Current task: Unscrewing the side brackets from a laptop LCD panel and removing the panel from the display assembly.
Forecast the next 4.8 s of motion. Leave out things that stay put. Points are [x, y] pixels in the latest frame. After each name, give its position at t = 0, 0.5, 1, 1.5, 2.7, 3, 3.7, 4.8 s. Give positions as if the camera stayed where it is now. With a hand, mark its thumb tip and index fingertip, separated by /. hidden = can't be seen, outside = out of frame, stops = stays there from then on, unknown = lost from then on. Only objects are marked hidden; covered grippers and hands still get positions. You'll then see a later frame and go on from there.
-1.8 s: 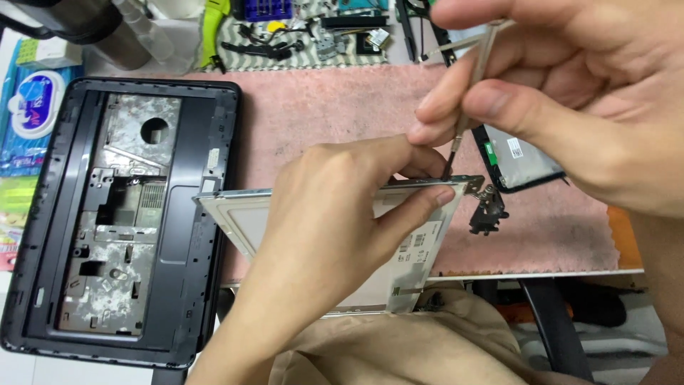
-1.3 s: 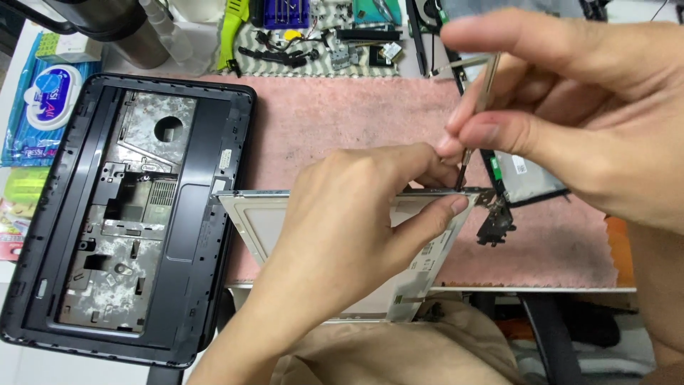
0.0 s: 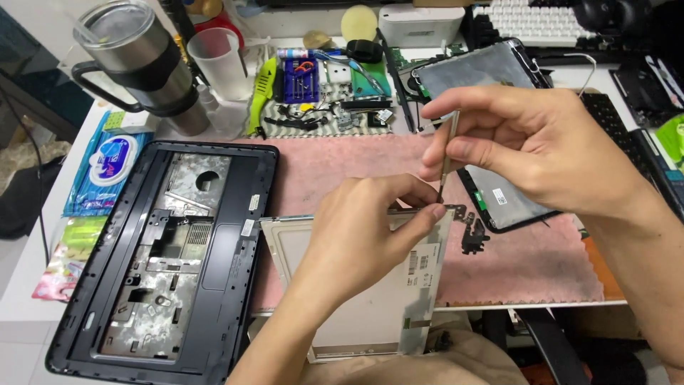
white-backed laptop LCD panel: [369, 299] [378, 289] [378, 294] [374, 292] [303, 304] [292, 306] [284, 301] [299, 294]
silver precision screwdriver: [448, 153] [451, 153] [448, 151] [454, 145] [308, 188] [222, 183] [212, 192] [204, 188]
thin metal side bracket with hinge: [393, 212] [391, 209] [389, 210] [390, 208] [316, 221] [301, 224] [290, 228] [300, 226]
thin metal side bracket with hinge: [363, 357] [380, 348] [377, 350] [375, 346] [306, 384] outside [281, 382] [293, 371]
left hand: [440, 210]/[435, 209] [440, 206]/[432, 210] [442, 208]/[436, 208] [441, 209]/[436, 207] [213, 233]/[222, 223] [217, 234]/[226, 225] [222, 240]/[225, 226] [235, 238]/[235, 230]
right hand: [446, 149]/[421, 117] [438, 150]/[430, 99] [450, 149]/[425, 102] [462, 139]/[433, 102] [304, 172]/[309, 153] [212, 172]/[224, 143] [203, 188]/[208, 160] [190, 192]/[176, 150]

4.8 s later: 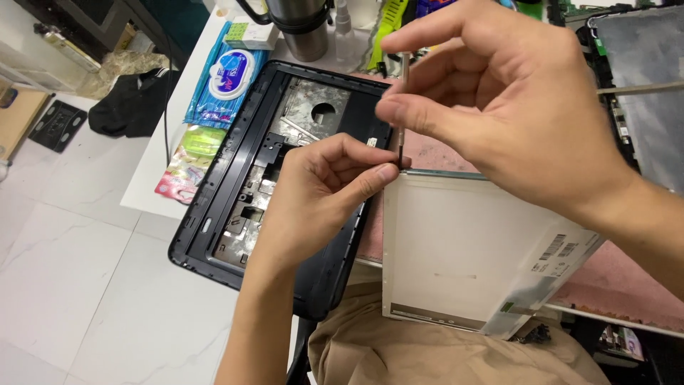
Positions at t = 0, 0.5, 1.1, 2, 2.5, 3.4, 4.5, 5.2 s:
white-backed laptop LCD panel: [470, 251] [469, 254] [473, 255] [484, 252] [479, 247] [491, 232] [491, 232] [507, 253]
silver precision screwdriver: [403, 107] [396, 113] [409, 110] [488, 34] [626, 189] outside [641, 151] [633, 162]
thin metal side bracket with hinge: [476, 176] [462, 179] [477, 176] [531, 175] [552, 151] outside outside [628, 98]
thin metal side bracket with hinge: [444, 327] [449, 327] [463, 324] [476, 320] hidden hidden hidden hidden
left hand: [393, 174]/[392, 166] [389, 178]/[386, 169] [397, 176]/[394, 169] [411, 175]/[407, 163] [404, 165]/[399, 153] [474, 60]/[472, 58] [467, 41]/[470, 38] [543, 224]/[492, 213]
right hand: [383, 110]/[387, 53] [393, 100]/[374, 56] [396, 105]/[382, 58] [465, 54]/outside [557, 202]/[557, 188] [630, 152]/[625, 129] [609, 147]/[612, 141] [610, 159]/[606, 151]

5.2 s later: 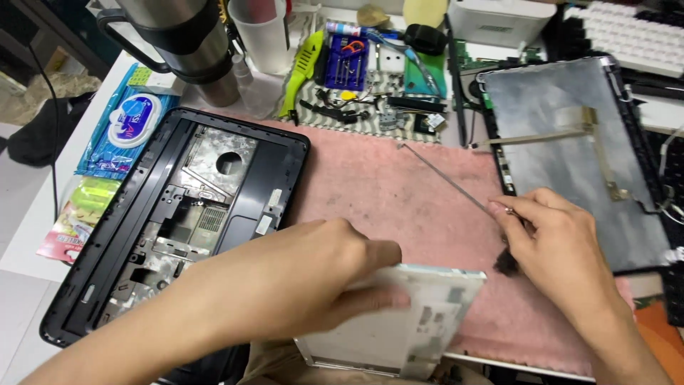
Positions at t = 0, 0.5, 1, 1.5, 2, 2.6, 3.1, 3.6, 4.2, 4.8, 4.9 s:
white-backed laptop LCD panel: [385, 326] [383, 363] [472, 283] [504, 298] [446, 370] [425, 349] [431, 334] [423, 338] [424, 336] [418, 342] [421, 343]
silver precision screwdriver: [515, 215] [581, 266] [663, 240] outside [580, 265] [469, 190] [397, 161] [380, 183] [376, 196] [361, 199] [366, 199]
thin metal side bracket with hinge: [460, 189] [444, 226] stops
thin metal side bracket with hinge: hidden outside outside outside [469, 264] [439, 271] [440, 257] [437, 260] stops
left hand: [403, 305]/[363, 290] [361, 295]/[321, 309] [233, 297]/[288, 267] [315, 380]/[331, 345] outside [358, 274]/[357, 254] [374, 257]/[371, 239] [373, 261]/[369, 242] stops
right hand: [497, 212]/[495, 203] [557, 267]/[541, 257] unknown

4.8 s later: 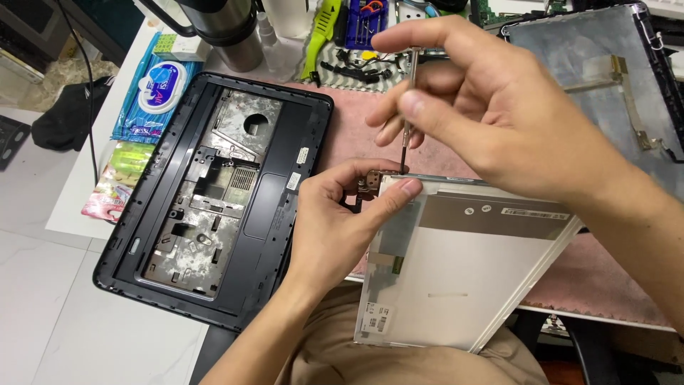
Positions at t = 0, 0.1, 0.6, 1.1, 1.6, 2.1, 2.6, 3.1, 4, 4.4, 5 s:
white-backed laptop LCD panel: [454, 265] [457, 267] [461, 266] [459, 265] [461, 266] [460, 259] [453, 255] [452, 255] [454, 255] [485, 255] [495, 265]
silver precision screwdriver: [409, 109] [414, 110] [417, 109] [424, 105] [425, 106] [563, 69] [624, 113] [619, 112] [612, 115] [622, 114] [622, 108]
thin metal side bracket with hinge: [470, 182] [473, 182] [479, 181] [472, 178] [474, 181] [481, 175] [468, 170] [468, 170] [468, 170] [489, 165] [440, 163]
left hand: [414, 186]/[405, 174] [416, 186]/[407, 174] [420, 185]/[410, 174] [411, 175]/[413, 174] [407, 173]/[410, 178] [401, 161]/[398, 168] [397, 158]/[393, 162] [397, 160]/[393, 164] [402, 158]/[397, 164] [521, 171]/[509, 167] [592, 174]/[584, 178]
right hand: [403, 97]/[375, 51] [393, 102]/[381, 55] [415, 92]/[388, 46] [421, 86]/[398, 30] [431, 88]/[397, 34] [568, 45]/[566, 29] [624, 93]/[630, 67] [611, 95]/[620, 68] [603, 106]/[602, 56] [617, 101]/[612, 51] [629, 95]/[619, 47]

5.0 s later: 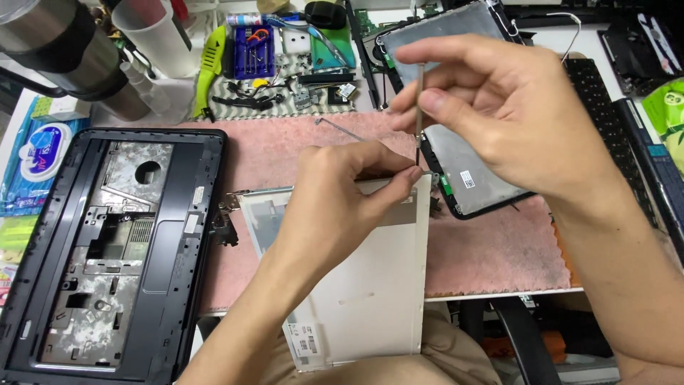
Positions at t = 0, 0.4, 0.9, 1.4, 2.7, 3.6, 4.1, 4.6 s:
white-backed laptop LCD panel: [347, 278] [349, 278] [346, 276] [357, 270] [355, 262] [340, 263] stops
silver precision screwdriver: [419, 112] [425, 110] [479, 102] [450, 151] [462, 167] [442, 119] [384, 112] [334, 81]
thin metal side bracket with hinge: [347, 132] [347, 132] [347, 132] [347, 132] [347, 132] [347, 132] [355, 97] [273, 76]
thin metal side bracket with hinge: [283, 189] [288, 186] [286, 186] [360, 173] [351, 192] [252, 95] [194, 77] [280, 58]
left hand: [418, 174]/[416, 178] [421, 175]/[422, 179] [423, 162]/[415, 172] [305, 143]/[306, 135] [284, 88]/[287, 87] [198, 138]/[213, 129] [191, 119]/[207, 106] [271, 92]/[281, 88]
right hand: [420, 100]/[398, 59] [424, 97]/[402, 45] [467, 90]/[452, 40] [423, 167]/[414, 164] [442, 181]/[428, 180] [414, 131]/[408, 114] [376, 121]/[374, 111] [302, 81]/[304, 72]

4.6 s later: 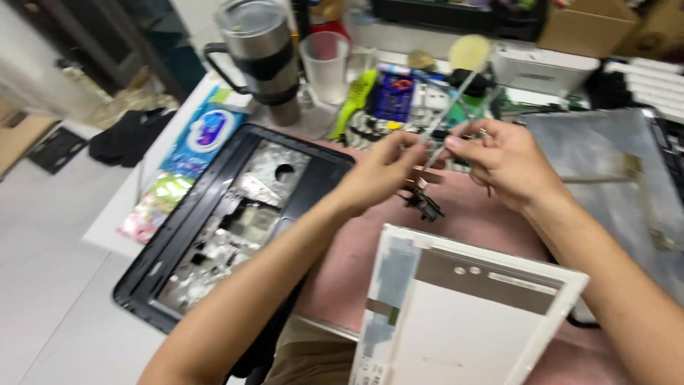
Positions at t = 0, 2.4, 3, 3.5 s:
white-backed laptop LCD panel: [460, 326] [460, 326] [449, 322] [471, 343]
silver precision screwdriver: [484, 150] outside [548, 352] [592, 304]
thin metal side bracket with hinge: [454, 139] hidden [199, 165] [199, 165]
thin metal side bracket with hinge: [440, 118] hidden [193, 163] [193, 163]
left hand: [425, 145]/[429, 142] [237, 191]/[245, 200] [377, 310]/[382, 288] [385, 294]/[404, 293]
right hand: [454, 142]/[456, 134] [677, 233]/[673, 233] [512, 346]/[500, 345] [542, 288]/[528, 296]

